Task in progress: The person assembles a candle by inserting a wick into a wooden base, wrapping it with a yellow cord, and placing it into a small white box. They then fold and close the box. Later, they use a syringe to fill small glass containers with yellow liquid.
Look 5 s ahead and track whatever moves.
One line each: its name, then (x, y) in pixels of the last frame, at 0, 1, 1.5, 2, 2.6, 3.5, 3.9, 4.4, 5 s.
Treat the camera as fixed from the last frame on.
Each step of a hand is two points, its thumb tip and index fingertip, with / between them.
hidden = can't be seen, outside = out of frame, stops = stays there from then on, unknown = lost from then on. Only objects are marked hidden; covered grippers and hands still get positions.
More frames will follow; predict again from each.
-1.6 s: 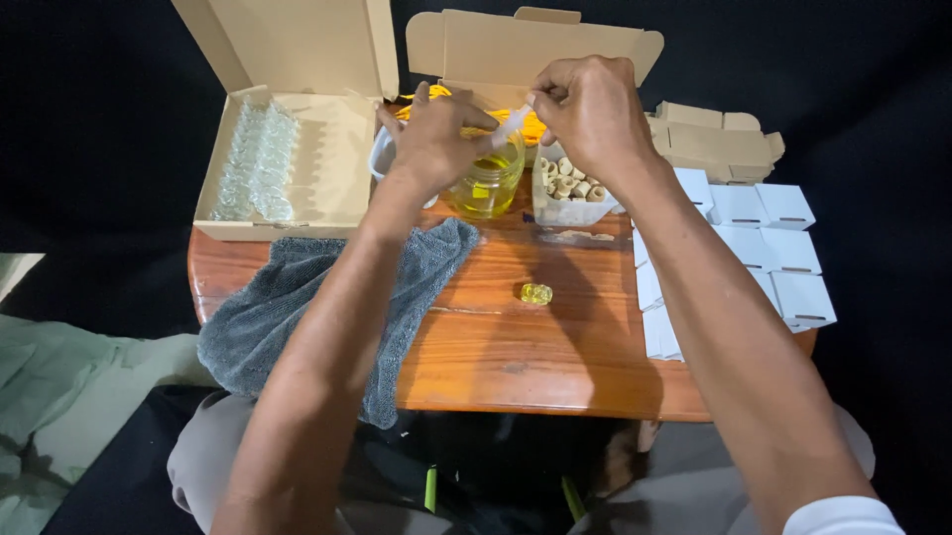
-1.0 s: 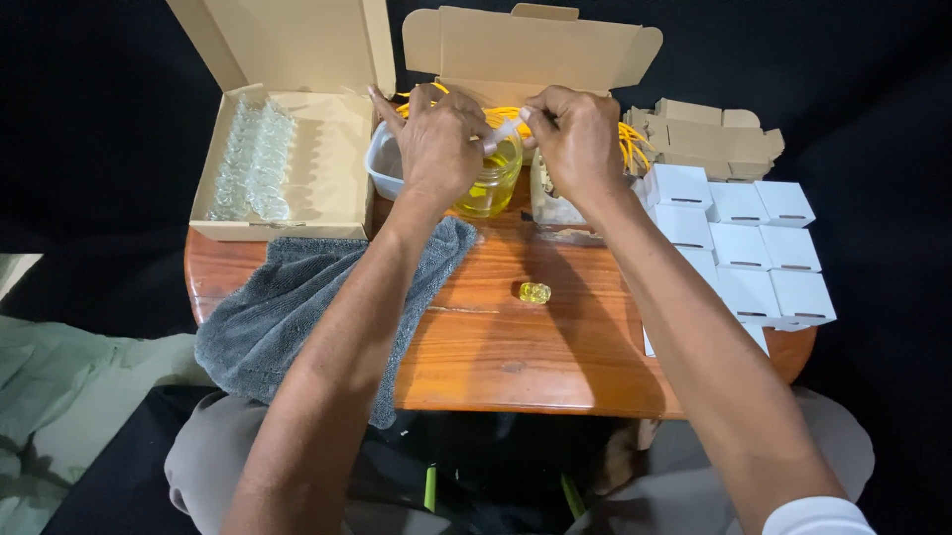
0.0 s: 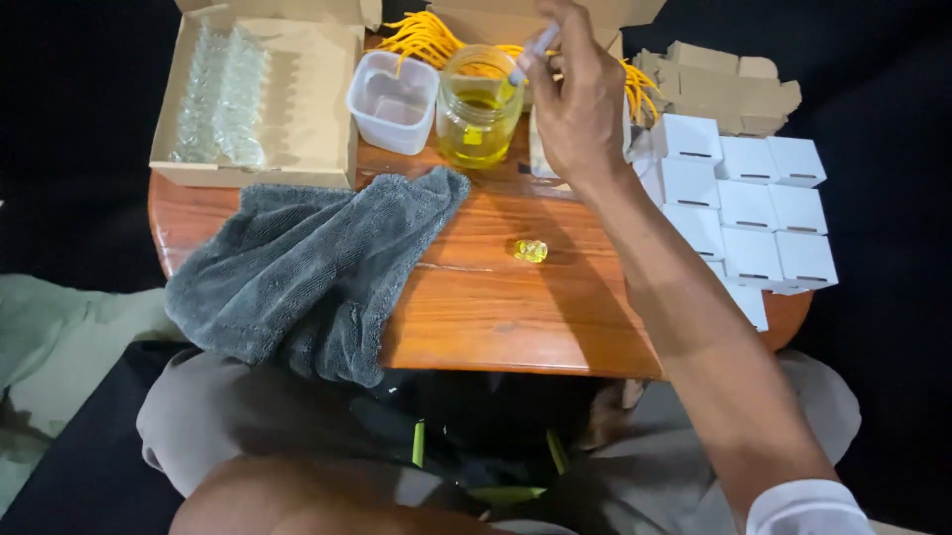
plastic syringe: (531, 56) (519, 63) (602, 112) (597, 223) (601, 231) (590, 235) stops
small glass bottle with yellow liquid: (531, 250) (531, 250) (533, 254) (534, 257) (544, 274) stops
left hand: (677, 213)/(670, 195) (624, 300)/(624, 288) (552, 295)/(558, 270) (532, 269)/(529, 248) (548, 285)/(552, 263) stops
right hand: (521, 55)/(534, 20) (522, 61)/(530, 15) (605, 99)/(631, 59) (600, 214)/(628, 174) (608, 227)/(639, 184) (596, 231)/(624, 188) (591, 238)/(615, 193) stops

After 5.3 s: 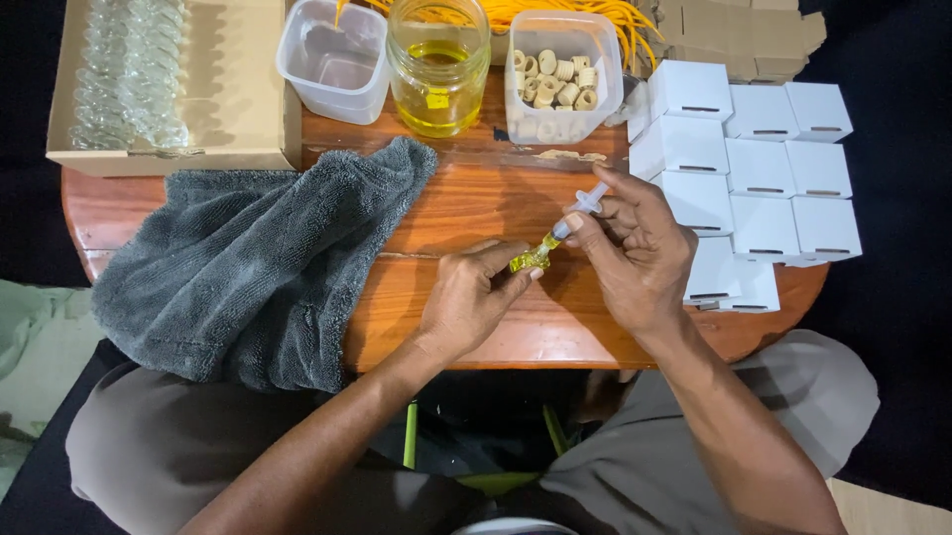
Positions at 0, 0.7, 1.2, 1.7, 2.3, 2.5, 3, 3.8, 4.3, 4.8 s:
plastic syringe: (573, 218) (572, 219) (569, 223) (572, 225) (541, 189) (405, 91) (379, 83) (347, 74) stops
small glass bottle with yellow liquid: (528, 260) (528, 259) (528, 260) (528, 256) (524, 244) (509, 250) (511, 246) (514, 239) stops
left hand: (533, 269)/(533, 246) (534, 271)/(533, 244) (533, 272)/(533, 243) (537, 267)/(533, 239) (525, 257)/(519, 244) (516, 263)/(511, 256) (503, 256)/(508, 249) (519, 251)/(518, 229) stops
right hand: (573, 216)/(594, 167) (572, 216)/(593, 170) (574, 219)/(587, 181) (585, 231)/(603, 190) (539, 192)/(550, 153) (403, 89)/(385, 41) (336, 54)/(305, 49) (622, 84)/(630, 96) (615, 108)/(628, 102) (613, 111)/(622, 108)

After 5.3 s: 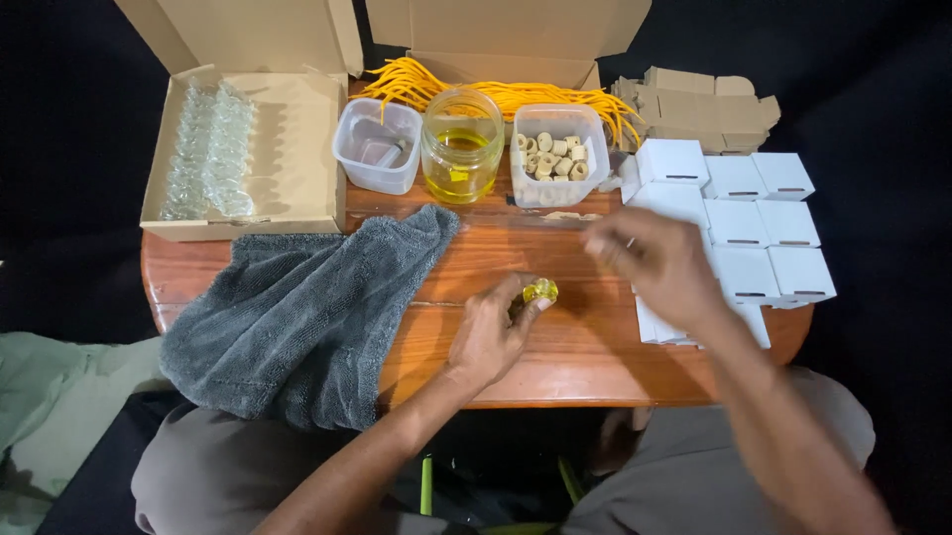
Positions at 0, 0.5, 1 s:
right hand: (592, 238)/(585, 236) (557, 278)/(548, 275) (553, 284)/(549, 281)

